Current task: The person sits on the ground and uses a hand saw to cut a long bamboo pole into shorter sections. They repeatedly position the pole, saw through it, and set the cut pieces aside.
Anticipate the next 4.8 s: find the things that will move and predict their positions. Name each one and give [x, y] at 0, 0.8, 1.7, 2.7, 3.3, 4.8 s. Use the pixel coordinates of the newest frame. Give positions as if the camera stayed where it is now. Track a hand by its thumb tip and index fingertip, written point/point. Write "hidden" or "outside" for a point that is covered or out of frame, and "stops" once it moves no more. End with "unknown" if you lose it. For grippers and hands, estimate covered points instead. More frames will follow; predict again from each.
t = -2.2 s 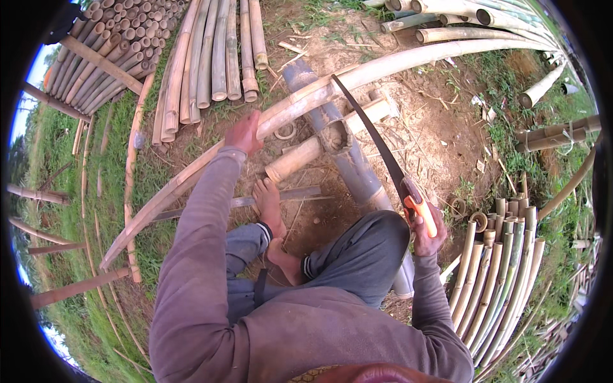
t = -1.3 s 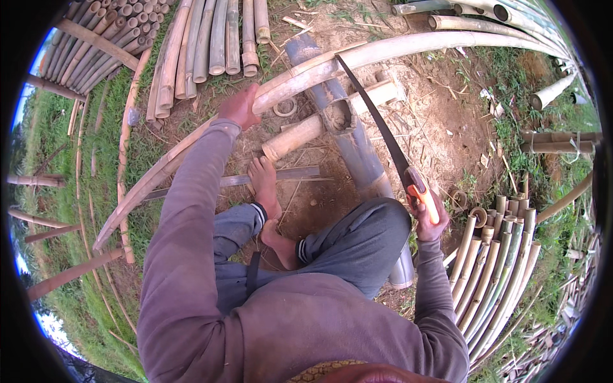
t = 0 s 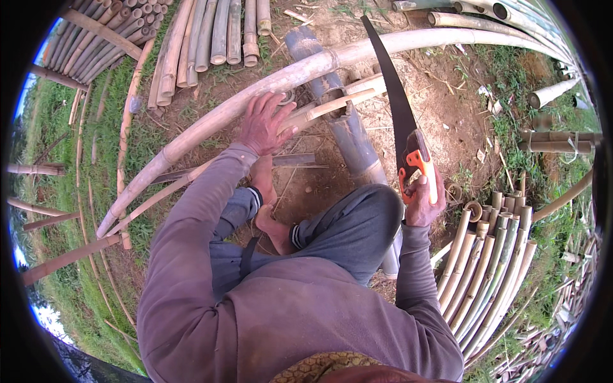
hand saw with orange handle: [404, 124] [364, 96] [372, 108] [351, 68] [378, 109] [378, 121]
long thick bamboo pole: [251, 98] [255, 92] [252, 93] [244, 95] [238, 97] [234, 93]
thin bamboo measuring strip: [203, 169] [188, 142] stops
left hand: [291, 124]/[292, 101] [333, 57]/[304, 57] [335, 56]/[306, 61] [302, 85]/[290, 61] [294, 84]/[290, 65] [292, 80]/[287, 64]
right hand: [423, 176]/[427, 163] [385, 140]/[395, 125] [391, 144]/[398, 130] [370, 98]/[376, 86] [403, 138]/[405, 125] [396, 155]/[403, 139]

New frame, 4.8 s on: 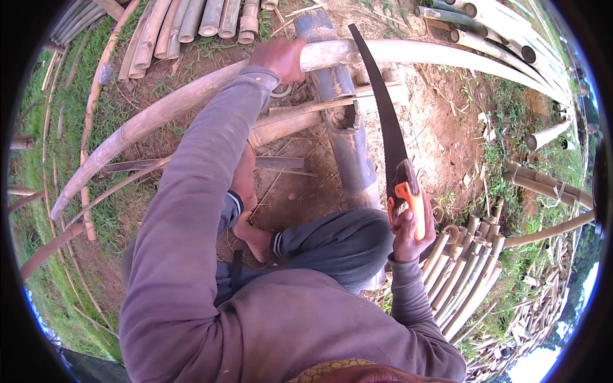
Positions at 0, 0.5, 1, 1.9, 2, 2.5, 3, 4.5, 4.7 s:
hand saw with orange handle: [394, 148] [394, 151] [392, 146] [380, 94] [390, 148] [370, 49] [398, 137] [388, 136] [373, 60]
right hand: [407, 193]/[415, 173] [406, 196]/[413, 175] [409, 197]/[417, 174] [399, 142]/[406, 125] [406, 196]/[414, 174] [388, 87]/[397, 74] [412, 186]/[421, 166] [407, 186]/[414, 164] [396, 113]/[403, 100]

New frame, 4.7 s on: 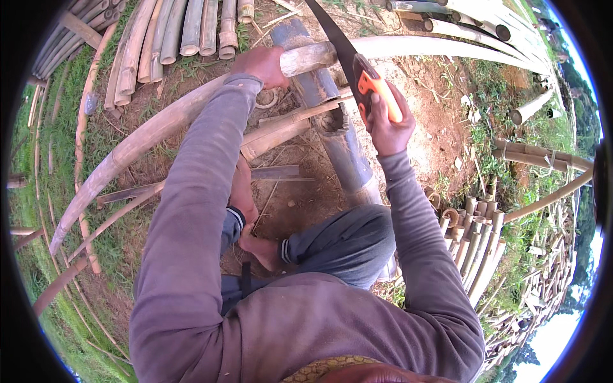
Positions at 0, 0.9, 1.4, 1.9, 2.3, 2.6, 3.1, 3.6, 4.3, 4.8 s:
hand saw with orange handle: [350, 59] [338, 44] [378, 109] [351, 71] [338, 37] [380, 128] [383, 140] [377, 137] [352, 78] [356, 97]
left hand: [282, 85]/[277, 60] [269, 75]/[270, 55] [263, 77]/[270, 57] [263, 72]/[270, 55] [269, 71]/[275, 55] [267, 72]/[272, 56] [267, 76]/[268, 57] [262, 73]/[264, 55] [271, 73]/[270, 51] [269, 73]/[269, 51]
right hand: [379, 107]/[384, 93] [361, 80]/[365, 68] [413, 148]/[408, 138] [384, 97]/[383, 99] [359, 59]/[362, 62] [414, 184]/[408, 176] [410, 193]/[408, 181] [402, 185]/[401, 176] [376, 122]/[377, 119] [381, 140]/[381, 138]

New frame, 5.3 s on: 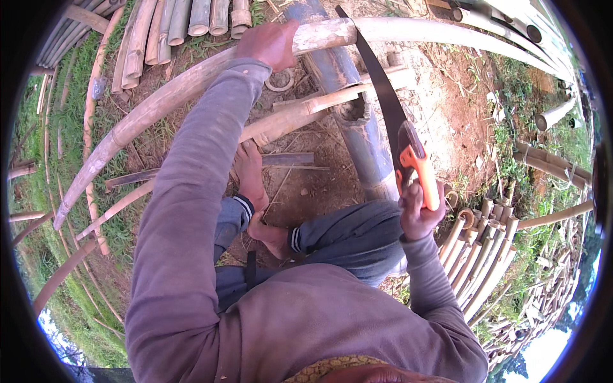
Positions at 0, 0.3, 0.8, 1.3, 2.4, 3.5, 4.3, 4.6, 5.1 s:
hand saw with orange handle: [395, 117] [365, 45] [361, 35] [352, 15] [357, 34] [371, 74] [366, 50] [384, 118] [432, 138]
long thick bamboo pole: [211, 69] [207, 70] [205, 71] [208, 73] [201, 80] [199, 80] [209, 78] [203, 78] [156, 118]
left hand: [286, 52]/[286, 33] [284, 52]/[284, 33] [290, 56]/[288, 31] [290, 53]/[289, 32] [288, 55]/[286, 31] [286, 55]/[283, 30] [294, 59]/[292, 36] [288, 58]/[288, 26] [299, 65]/[288, 23]
right hand: [415, 168]/[414, 161] [387, 91]/[390, 91] [383, 77]/[387, 79] [376, 53]/[383, 59] [376, 75]/[384, 77] [385, 124]/[391, 119] [383, 85]/[388, 82] [398, 176]/[402, 171] [411, 166]/[433, 155]

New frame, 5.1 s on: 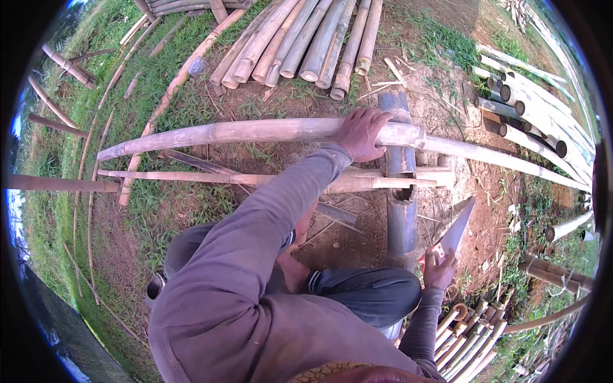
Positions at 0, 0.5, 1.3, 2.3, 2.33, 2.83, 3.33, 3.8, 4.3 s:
long thick bamboo pole: [278, 130] [270, 150] [393, 135] [338, 18] stops
left hand: [380, 144]/[386, 110] [231, 139]/[226, 160] [430, 196]/[407, 180] [298, 109]/[288, 104] [298, 109]/[290, 104] unknown
right hand: [430, 253]/[450, 248] [395, 170]/[407, 140] [418, 354]/[441, 342] [349, 107]/[365, 91] [352, 118]/[366, 103] unknown

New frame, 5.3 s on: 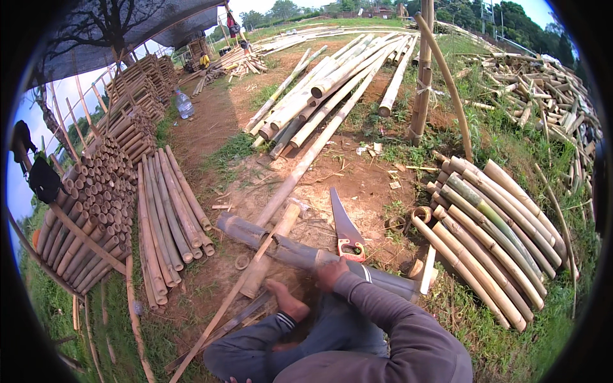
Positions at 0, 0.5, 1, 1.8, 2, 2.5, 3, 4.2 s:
left hand: [288, 331]/[280, 325] outside outside outside outside outside outside outside
right hand: [316, 283]/[321, 275] [297, 290]/[297, 281] [299, 291]/[296, 278] [303, 291]/[302, 280] stops

